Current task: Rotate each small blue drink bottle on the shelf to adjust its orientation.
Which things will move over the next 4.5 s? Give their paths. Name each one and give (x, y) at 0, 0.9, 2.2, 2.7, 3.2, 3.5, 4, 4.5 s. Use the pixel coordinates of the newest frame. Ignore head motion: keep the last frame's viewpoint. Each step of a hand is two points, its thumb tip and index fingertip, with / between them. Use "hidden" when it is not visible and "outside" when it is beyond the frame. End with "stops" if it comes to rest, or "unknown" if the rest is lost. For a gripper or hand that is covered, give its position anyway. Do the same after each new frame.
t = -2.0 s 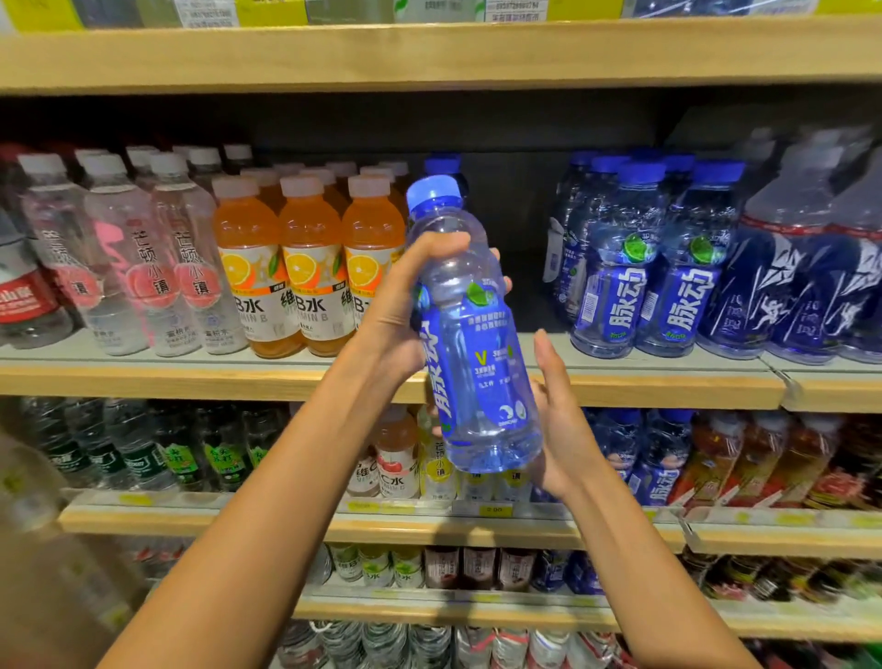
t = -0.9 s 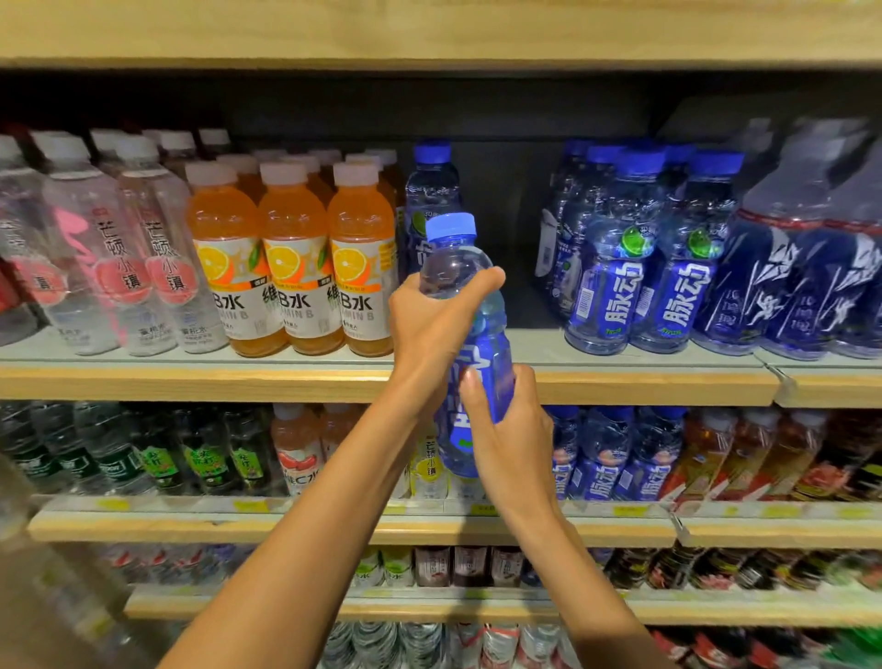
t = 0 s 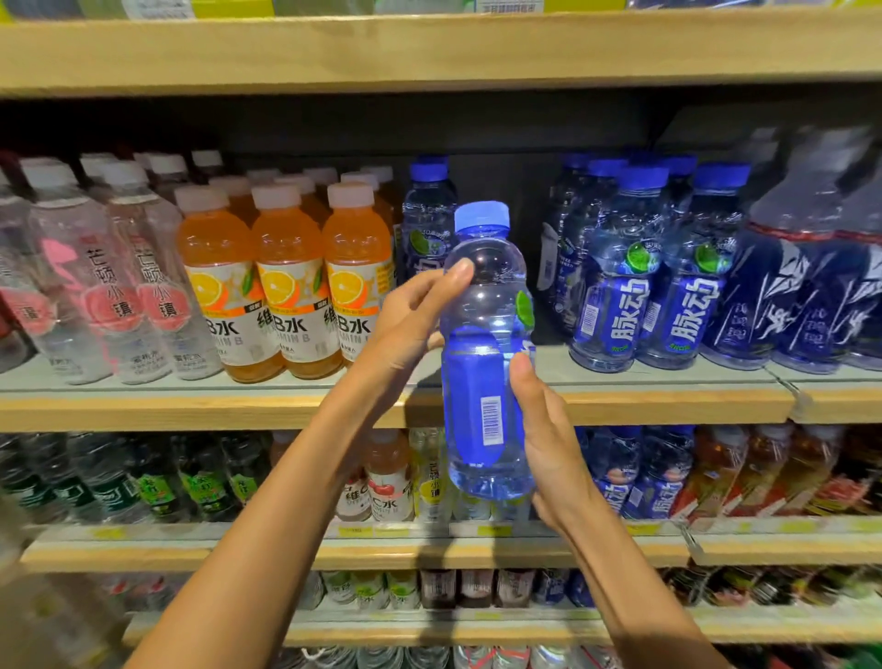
small blue drink bottle: (487, 356) (466, 373) (523, 270) (522, 266) (526, 248) stops
small blue drink bottle: (429, 228) (429, 228) (429, 228) (429, 228) (429, 228) (429, 228) (423, 241) (464, 267)
left hand: (477, 268)/(483, 281) (479, 268)/(488, 272) (481, 405)/(466, 381) (476, 411)/(467, 381) (445, 409)/(440, 383) (433, 411)/(433, 375) (431, 413)/(431, 375) (435, 388)/(425, 378)
right hand: (505, 356)/(464, 370) (475, 408)/(464, 373) (483, 310)/(531, 302) (498, 319)/(533, 314) (508, 299)/(540, 292) (467, 300)/(495, 290) (402, 293)/(452, 268) (438, 309)/(470, 294)

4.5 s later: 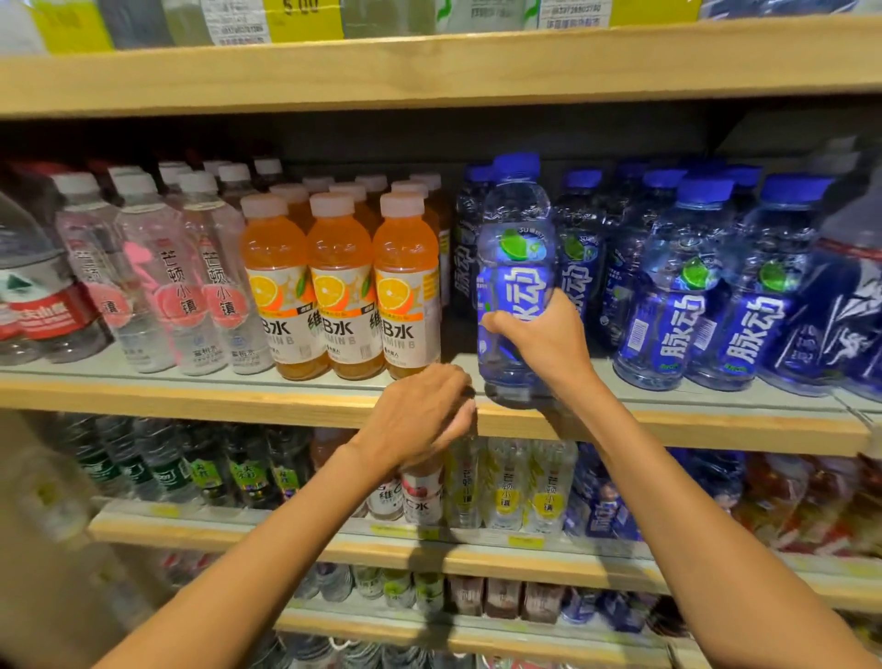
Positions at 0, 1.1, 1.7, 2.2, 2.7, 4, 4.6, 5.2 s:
small blue drink bottle: (517, 283) hidden (336, 297) (336, 289) (402, 298) (491, 310) (576, 285) (579, 280)
left hand: (475, 397)/(465, 385) (484, 264)/(549, 260) (455, 224)/(451, 232) (457, 230)/(461, 233) (447, 227)/(508, 242) (497, 239)/(540, 245) (510, 337)/(512, 348) (512, 418)/(507, 394)
right hand: (481, 318)/(514, 304) (495, 416)/(396, 419) (407, 366)/(460, 346) (445, 367)/(450, 350) (437, 406)/(416, 379) (463, 411)/(458, 373) (529, 345)/(583, 308) (545, 343)/(618, 310)

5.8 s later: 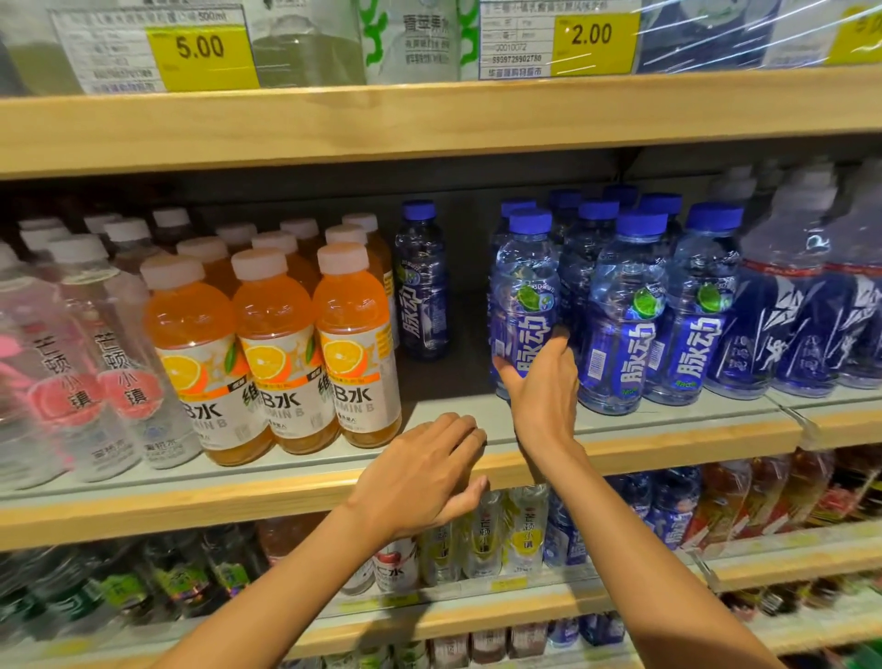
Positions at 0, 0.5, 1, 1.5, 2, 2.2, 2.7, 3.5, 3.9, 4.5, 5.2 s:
small blue drink bottle: (422, 280) (422, 280) (423, 276) (423, 275) (488, 325) (497, 365) (459, 417) (466, 413) (477, 401) (466, 430) (476, 408)
left hand: (490, 474)/(476, 443) (465, 474)/(456, 447) (460, 471)/(451, 442) (460, 466)/(445, 439) (433, 386)/(444, 390) (441, 285)/(456, 303) (485, 328)/(472, 322) (443, 302)/(455, 323) (507, 307)/(459, 302) (485, 335)/(488, 316) (456, 305)/(468, 321)
right hand: (500, 353)/(549, 334) (517, 355)/(550, 338) (409, 330)/(444, 304) (403, 323)/(437, 300) (453, 373)/(481, 344) (471, 430)/(484, 380) (448, 475)/(454, 429) (459, 497)/(432, 450) (430, 473)/(477, 432) (507, 508)/(441, 460) (433, 483)/(482, 426)

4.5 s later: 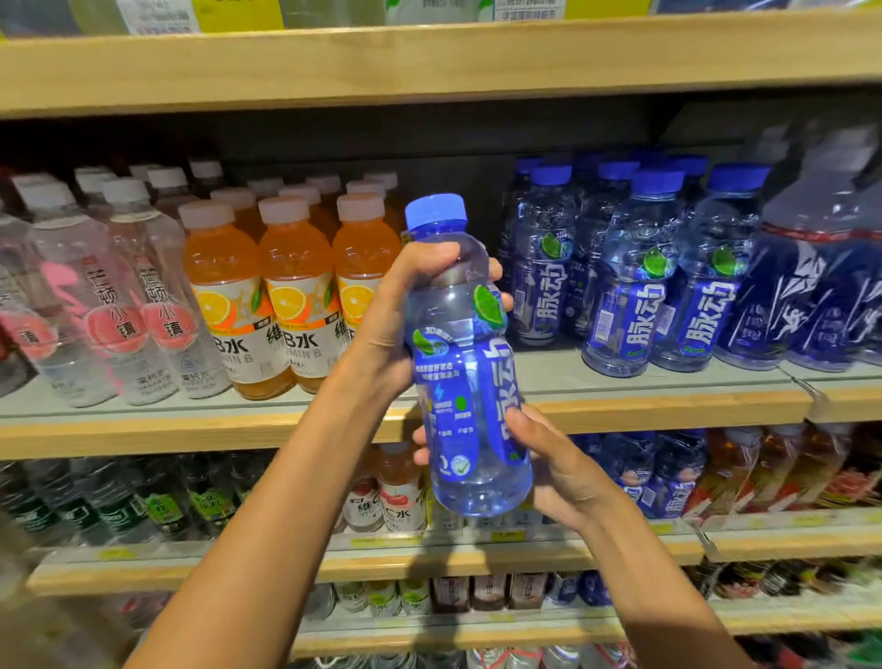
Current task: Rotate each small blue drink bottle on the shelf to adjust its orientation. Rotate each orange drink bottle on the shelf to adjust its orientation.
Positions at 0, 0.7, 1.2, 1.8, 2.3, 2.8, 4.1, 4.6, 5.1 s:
small blue drink bottle: (462, 359) (476, 346) (456, 357) (503, 346) (569, 294) (569, 283) stops
orange drink bottle: (365, 276) (365, 276) (365, 276) (365, 276) (365, 276) (365, 276) (344, 302) (289, 380) (268, 392)
left hand: (482, 268)/(492, 260) (463, 249)/(474, 268) (475, 273)/(481, 270) (460, 269)/(490, 298) (499, 414)/(486, 388) (496, 414)/(486, 389) (361, 424)/(362, 392) (344, 291)/(383, 299) (379, 295)/(399, 284)
right hand: (494, 429)/(444, 401) (434, 417)/(483, 370) (459, 421)/(457, 375) (467, 420)/(486, 380) (519, 342)/(569, 312) (542, 351)/(592, 328) (353, 337)/(401, 310) (349, 426)/(368, 391) (376, 404)/(350, 391)

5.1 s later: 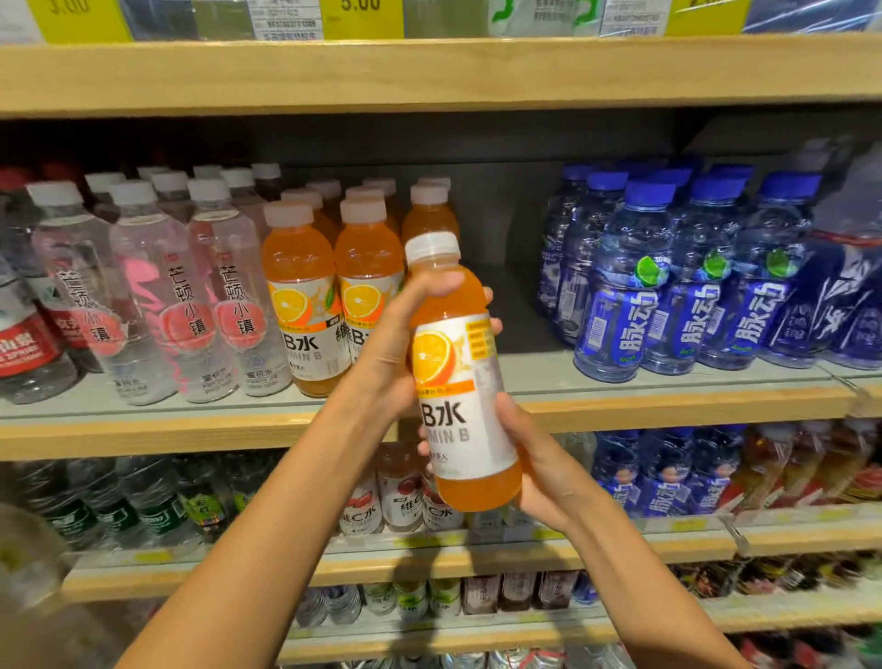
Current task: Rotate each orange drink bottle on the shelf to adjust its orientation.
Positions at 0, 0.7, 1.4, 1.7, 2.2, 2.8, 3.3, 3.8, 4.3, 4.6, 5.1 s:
orange drink bottle: (459, 375) (513, 351) (526, 348) (529, 365) (538, 360) (534, 373) (522, 353) (523, 292) (513, 286) (511, 274) (512, 253)
left hand: (483, 292)/(486, 283) (481, 275)/(484, 278) (495, 248)/(522, 267) (487, 253)/(533, 280) (545, 263)/(520, 275) (509, 260)/(545, 276) (469, 262)/(513, 271) (477, 384)/(465, 374) (478, 409)/(460, 393) stops
right hand: (482, 395)/(428, 387) (482, 419)/(472, 385) (542, 364)/(448, 395) (525, 399)/(453, 405) (512, 409)/(514, 380) (527, 384)/(460, 383) (503, 394)/(481, 364) (500, 326)/(513, 312) (484, 335)/(517, 312) (486, 321)/(523, 311) (494, 299)/(521, 291)

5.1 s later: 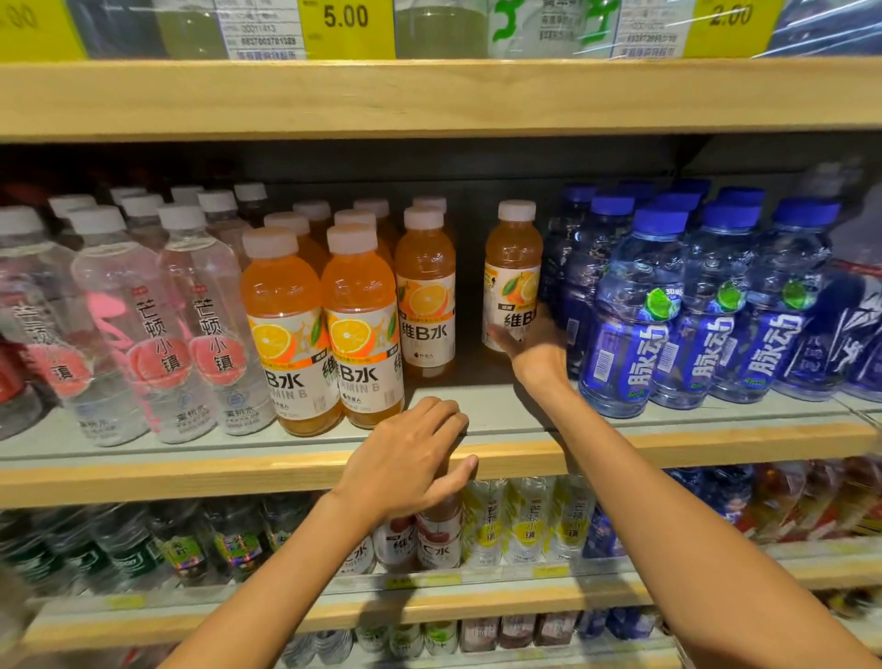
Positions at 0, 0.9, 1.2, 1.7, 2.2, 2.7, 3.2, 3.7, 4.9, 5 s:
orange drink bottle: (426, 294) (433, 292) (476, 303) (557, 428) (648, 507) hidden (657, 502) (630, 533) (612, 491) (630, 493)
left hand: (476, 453)/(457, 428) (459, 454)/(442, 421) (460, 447)/(442, 427) (508, 304)/(486, 291) (510, 327)/(506, 306) (485, 339)/(530, 315) (530, 311)/(490, 301) (519, 341)/(508, 332) (517, 338)/(510, 343) (509, 328)/(500, 336)
right hand: (493, 325)/(520, 316) (404, 349)/(431, 355) (433, 346)/(447, 345) (454, 457)/(476, 385) (513, 432)/(436, 425) (517, 446)/(424, 477) (496, 452)/(493, 439) (529, 422)/(452, 427) (474, 467)/(503, 423) (487, 463)/(499, 419)

